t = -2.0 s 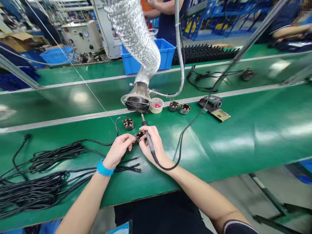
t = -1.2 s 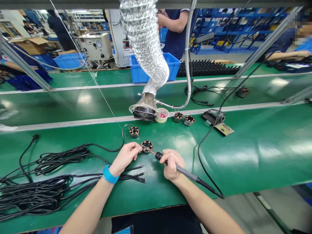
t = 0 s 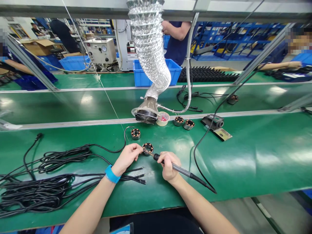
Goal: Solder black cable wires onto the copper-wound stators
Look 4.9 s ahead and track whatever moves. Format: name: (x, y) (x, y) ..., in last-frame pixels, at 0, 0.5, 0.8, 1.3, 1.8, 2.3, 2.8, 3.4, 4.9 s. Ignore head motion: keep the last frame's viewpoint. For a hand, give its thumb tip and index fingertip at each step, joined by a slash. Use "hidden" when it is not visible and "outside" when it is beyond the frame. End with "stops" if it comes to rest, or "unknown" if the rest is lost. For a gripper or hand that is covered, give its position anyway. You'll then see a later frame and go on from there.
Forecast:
grey soldering iron: (174, 166) (175, 166) (174, 166) (174, 167) (175, 167) (175, 167) (174, 166) (173, 166) (168, 162)
thin silver solder wire: (106, 94) (106, 93) (106, 93) (107, 93) (106, 93) (105, 93) (104, 93) (105, 94) (117, 109)
left hand: (144, 148)/(142, 153) (144, 147)/(141, 152) (144, 147)/(141, 152) (144, 146)/(142, 151) (145, 148)/(142, 150) (146, 149)/(143, 150) (143, 145)/(140, 149) (143, 145)/(141, 150) (134, 141)/(136, 141)
right hand: (166, 155)/(158, 164) (168, 155)/(159, 163) (168, 156)/(159, 163) (168, 156)/(158, 163) (168, 155)/(159, 162) (168, 156)/(159, 162) (168, 155)/(159, 162) (167, 155)/(158, 161) (164, 154)/(159, 152)

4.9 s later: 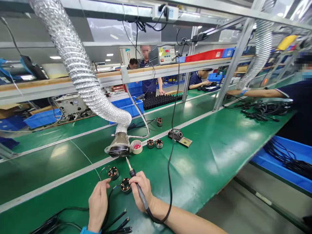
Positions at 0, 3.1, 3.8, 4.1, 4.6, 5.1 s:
grey soldering iron: (139, 189) hidden hidden (137, 196) (136, 200) (137, 193)
thin silver solder wire: (85, 155) hidden outside outside outside (47, 181)
left hand: (107, 181)/(111, 180) outside/(0, 142) outside/(75, 222) outside outside (62, 233)/(60, 229)

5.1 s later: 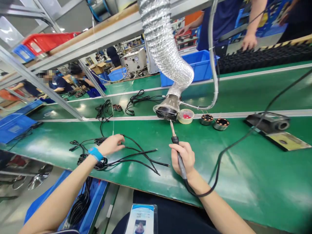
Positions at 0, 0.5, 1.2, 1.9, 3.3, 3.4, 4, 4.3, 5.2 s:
grey soldering iron: (179, 156) (182, 159) (191, 152) (222, 126) (176, 151) (176, 149) (177, 147) stops
copper-wound stator: (221, 124) (221, 124) (221, 124) (221, 124) (171, 143) stops
bundled black cable: (103, 142) (111, 141) (116, 142) (132, 140) (109, 142) stops
left hand: (124, 146)/(123, 143) (146, 167)/(145, 167) (153, 163)/(154, 160) (160, 152)/(155, 152) (159, 133)/(163, 136) (161, 134)/(164, 134) (162, 140)/(161, 143) (165, 137)/(166, 141) (164, 145)/(163, 146)
right hand: (174, 148)/(169, 145) (177, 150)/(172, 146) (188, 144)/(184, 136) (220, 126)/(218, 117) (171, 148)/(168, 140) (169, 146)/(168, 139) stops

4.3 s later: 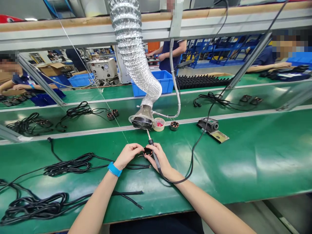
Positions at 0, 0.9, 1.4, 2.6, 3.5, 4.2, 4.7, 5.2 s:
grey soldering iron: (155, 155) (155, 155) (155, 154) (150, 152) (147, 155) (151, 155) (156, 152) (163, 155)
copper-wound stator: (148, 151) (148, 152) (148, 151) (145, 151) (141, 155) (147, 154) stops
thin silver solder wire: (107, 104) (107, 104) (107, 104) (98, 103) (106, 106) (111, 107) (107, 106) (106, 107)
left hand: (143, 148)/(144, 151) (143, 156)/(142, 157) (142, 154)/(140, 159) (140, 152)/(141, 153) (142, 160)/(141, 163) (141, 154)/(140, 157) (140, 148)/(138, 151) (140, 148)/(138, 151)
right hand: (147, 155)/(146, 147) (147, 156)/(147, 147) (147, 156)/(147, 146) (142, 150)/(141, 144) (141, 151)/(137, 146) (145, 152)/(142, 147) (150, 146)/(147, 140) (153, 149)/(148, 152)

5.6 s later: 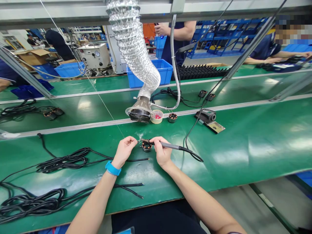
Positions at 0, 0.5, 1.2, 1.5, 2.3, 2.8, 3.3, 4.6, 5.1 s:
grey soldering iron: (166, 145) (165, 146) (147, 146) (147, 147) (167, 150) (166, 147) (167, 146) (149, 148) (149, 149)
right hand: (156, 139)/(150, 142) (155, 140)/(149, 142) (142, 142)/(137, 134) (144, 142)/(137, 135) (156, 143)/(150, 147) (155, 142)/(149, 145) (158, 140)/(151, 143) (143, 144)/(138, 139) (142, 147)/(139, 140)

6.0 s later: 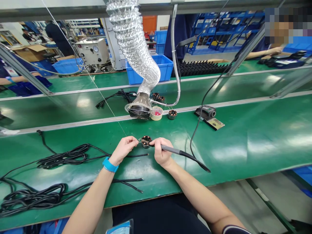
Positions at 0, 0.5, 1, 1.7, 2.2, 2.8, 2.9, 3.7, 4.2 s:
grey soldering iron: (167, 148) (165, 148) (169, 147) (168, 148) (169, 148) (160, 152) (160, 152) (179, 146) (177, 115)
thin silver solder wire: (102, 96) (103, 97) (103, 97) (104, 97) (100, 95) (101, 95) (101, 95) (95, 93) (116, 94)
left hand: (140, 141)/(137, 145) (140, 140)/(138, 145) (139, 140)/(137, 145) (140, 141)/(136, 144) (143, 140)/(140, 142) (141, 137)/(139, 141) (141, 137)/(140, 141) (131, 133)/(131, 138) (145, 138)/(147, 133)
right hand: (157, 140)/(150, 145) (155, 140)/(148, 146) (158, 139)/(150, 144) (158, 139)/(150, 144) (159, 140)/(151, 144) (151, 142)/(146, 143) (151, 142)/(146, 143) (171, 136)/(166, 133) (172, 114)/(177, 107)

